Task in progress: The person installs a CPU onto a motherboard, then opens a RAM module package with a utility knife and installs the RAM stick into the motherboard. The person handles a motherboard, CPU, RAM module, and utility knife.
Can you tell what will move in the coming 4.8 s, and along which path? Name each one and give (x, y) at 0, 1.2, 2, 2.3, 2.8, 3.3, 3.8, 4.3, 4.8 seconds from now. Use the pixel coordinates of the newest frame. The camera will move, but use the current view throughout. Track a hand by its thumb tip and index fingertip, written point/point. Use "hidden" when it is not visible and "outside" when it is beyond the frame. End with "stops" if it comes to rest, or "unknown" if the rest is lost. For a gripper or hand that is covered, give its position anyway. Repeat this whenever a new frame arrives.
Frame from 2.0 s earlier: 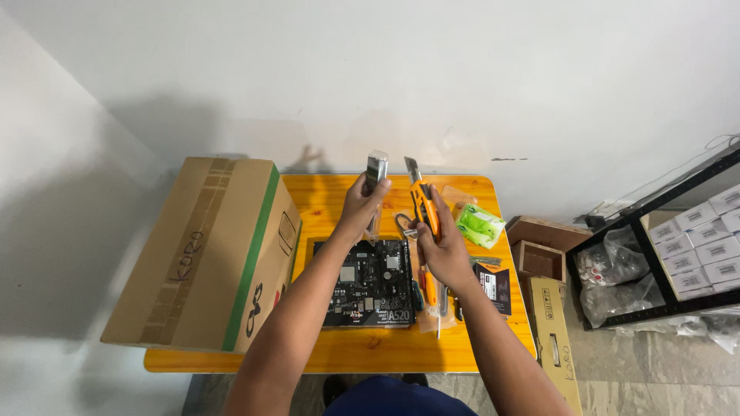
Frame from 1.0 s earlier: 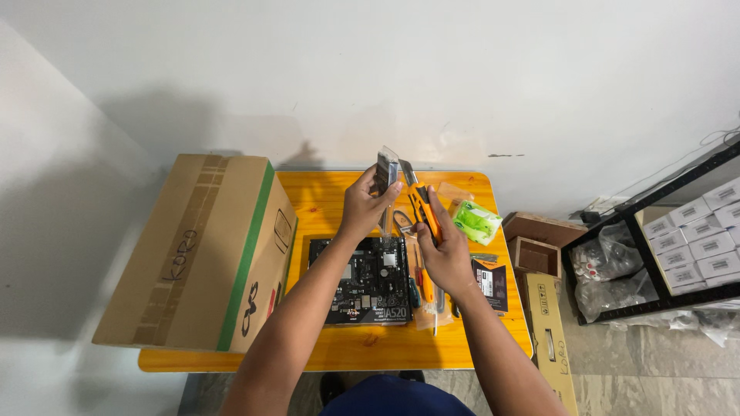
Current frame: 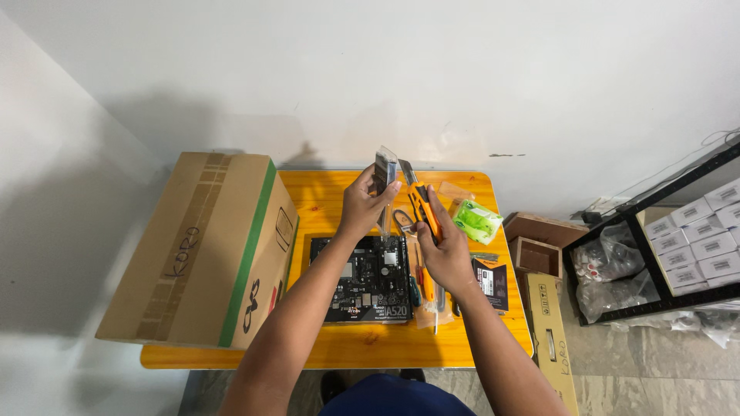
RAM stick in clear plastic package: (385, 187) (384, 189) (384, 188) (384, 188) (385, 188) (396, 211) (382, 173) (369, 171) (394, 185)
orange utility knife: (420, 205) (420, 206) (421, 204) (421, 204) (420, 204) (453, 190) (450, 171) (404, 209) (429, 170)
left hand: (398, 184)/(394, 170) (397, 186)/(392, 169) (397, 186)/(390, 168) (397, 186)/(390, 167) (397, 185)/(391, 168) (398, 184)/(405, 201) (348, 162)/(387, 163) (366, 151)/(369, 158) (403, 176)/(401, 155)
right hand: (419, 225)/(430, 188) (420, 226)/(430, 188) (420, 225)/(431, 187) (419, 225)/(431, 186) (420, 225)/(431, 186) (435, 214)/(446, 200) (418, 180)/(430, 182) (405, 220)/(404, 210) (403, 189)/(419, 176)

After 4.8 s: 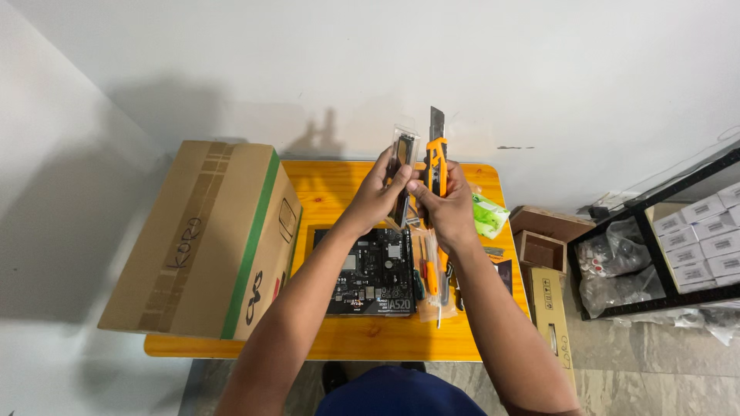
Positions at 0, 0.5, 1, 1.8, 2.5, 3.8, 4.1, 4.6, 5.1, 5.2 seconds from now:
RAM stick in clear plastic package: (400, 177) (401, 183) (398, 184) (380, 171) (379, 170) (357, 166) (366, 173) (384, 184) (399, 182) (399, 183)
orange utility knife: (436, 162) (436, 164) (434, 165) (422, 213) (417, 217) (429, 236) (426, 222) (431, 205) (433, 176) (431, 173)
left hand: (409, 168)/(407, 146) (410, 178)/(414, 166) (409, 181)/(409, 174) (390, 165)/(385, 158) (392, 162)/(380, 154) (365, 149)/(357, 150) (345, 140)/(377, 143) (382, 152)/(402, 157) (413, 176)/(415, 168) (411, 179)/(414, 168)
right hand: (410, 182)/(426, 168) (410, 184)/(422, 174) (411, 182)/(422, 174) (418, 227)/(427, 194) (414, 228)/(423, 195) (425, 248)/(432, 216) (423, 235)/(429, 208) (416, 220)/(426, 207) (409, 190)/(419, 186) (407, 189)/(417, 185)

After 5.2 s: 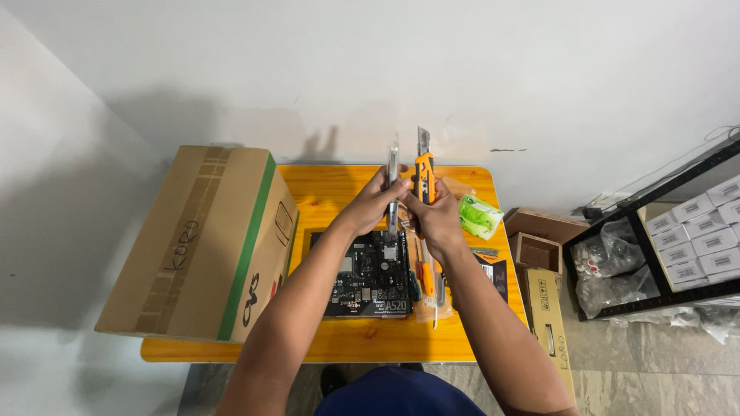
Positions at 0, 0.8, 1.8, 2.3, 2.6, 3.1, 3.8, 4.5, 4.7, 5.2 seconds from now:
RAM stick in clear plastic package: (393, 186) (390, 188) (396, 193) (394, 196) (387, 182) (384, 172) (383, 171) (373, 168) (372, 168) (370, 178)
orange utility knife: (424, 176) (420, 176) (432, 167) (427, 167) (427, 196) (418, 219) (413, 222) (409, 228) (411, 230) (448, 249)
left hand: (405, 181)/(408, 171) (392, 175)/(406, 167) (395, 178)/(409, 174) (400, 194)/(405, 184) (394, 182)/(394, 174) (394, 174)/(387, 147) (392, 171)/(384, 150) (381, 166)/(378, 156) (380, 165)/(378, 159) (377, 174)/(375, 174)
right hand: (401, 192)/(411, 188) (396, 193)/(409, 186) (408, 184)/(418, 177) (405, 183)/(422, 174) (422, 206)/(426, 194) (415, 232)/(422, 210) (411, 233)/(417, 209) (410, 242)/(416, 218) (411, 245)/(417, 221) (444, 255)/(442, 256)

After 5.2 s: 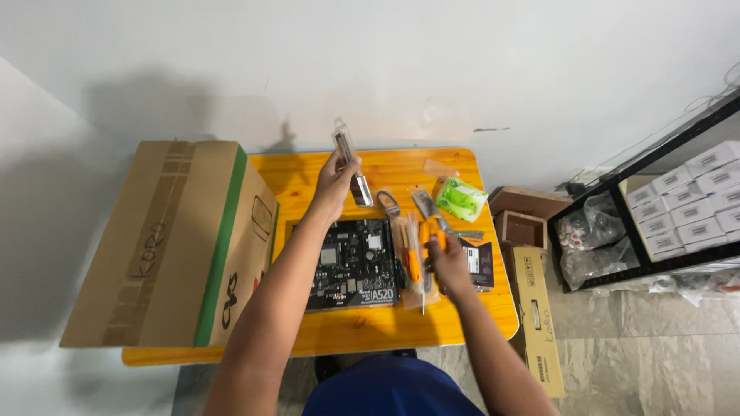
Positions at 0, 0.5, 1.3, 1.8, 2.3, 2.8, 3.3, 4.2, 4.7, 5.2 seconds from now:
RAM stick in clear plastic package: (351, 165) (372, 200) (372, 196) (368, 198) (367, 196) (374, 192) (369, 189) (356, 173) stops
orange utility knife: (434, 233) (450, 245) hidden hidden hidden hidden hidden hidden hidden hidden
left hand: (358, 160)/(357, 160) (382, 194)/(376, 187) (379, 192)/(371, 167) (374, 192)/(372, 170) (383, 203)/(370, 166) (378, 206)/(375, 172) (369, 207)/(357, 164) (347, 172)/(330, 157) (357, 184)/(354, 160) (357, 186)/(359, 165)
right hand: (430, 239)/(429, 240) (448, 245)/(455, 238) (387, 184)/(381, 185) (383, 186)/(377, 180) (384, 188)/(390, 163) (382, 194)/(393, 162) (384, 202)/(385, 183) (365, 203)/(374, 185) (372, 211)/(371, 191) (374, 208)/(373, 192)

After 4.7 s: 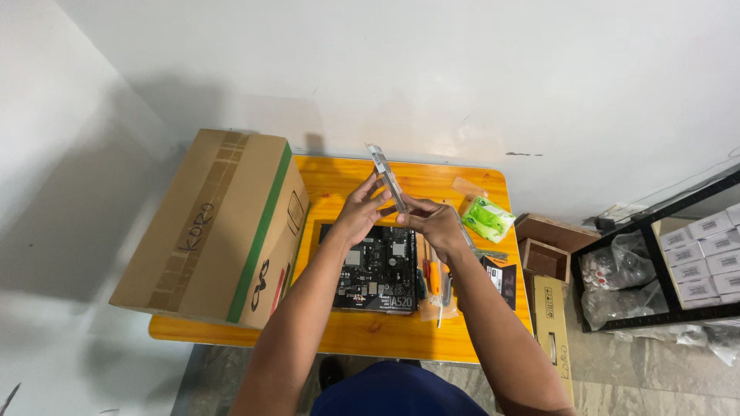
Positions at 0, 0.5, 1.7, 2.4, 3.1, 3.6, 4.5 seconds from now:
left hand: (388, 192)/(386, 169) (388, 194)/(390, 174) (402, 207)/(387, 180) (395, 196)/(403, 188) (386, 190)/(398, 186) (387, 191)/(399, 182) (378, 185)/(398, 185)
right hand: (399, 219)/(400, 200) (402, 217)/(401, 202) (392, 230)/(406, 215) (412, 233)/(411, 190) (400, 223)/(402, 195) (403, 219)/(406, 196) (426, 207)/(427, 196)

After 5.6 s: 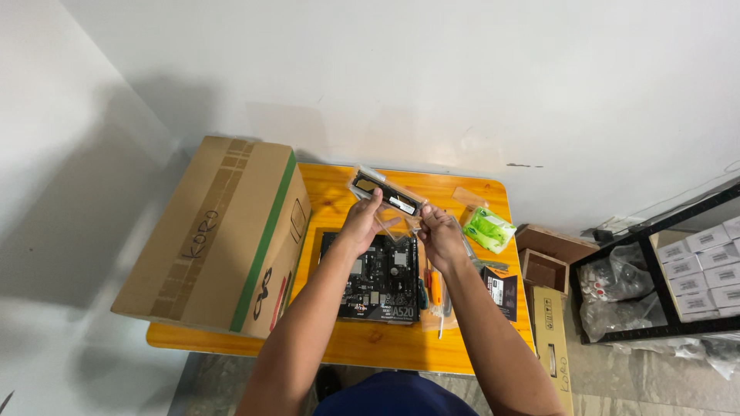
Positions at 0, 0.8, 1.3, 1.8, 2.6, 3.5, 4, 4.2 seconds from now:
RAM stick in clear plastic package: (386, 194) (387, 198) (385, 199) (381, 193) (404, 220) stops
left hand: (379, 190)/(387, 197) (391, 205)/(395, 209) (385, 203)/(386, 210) (372, 191)/(389, 192) (409, 222)/(404, 226) (397, 216)/(404, 221) (402, 214)/(401, 220) (402, 218)/(400, 226)
right hand: (426, 207)/(422, 212) (409, 204)/(423, 197) (423, 196)/(425, 197) (425, 197)/(417, 208) (429, 189)/(420, 192) (434, 193)/(425, 198) (411, 211)/(426, 191) (410, 213)/(426, 199)

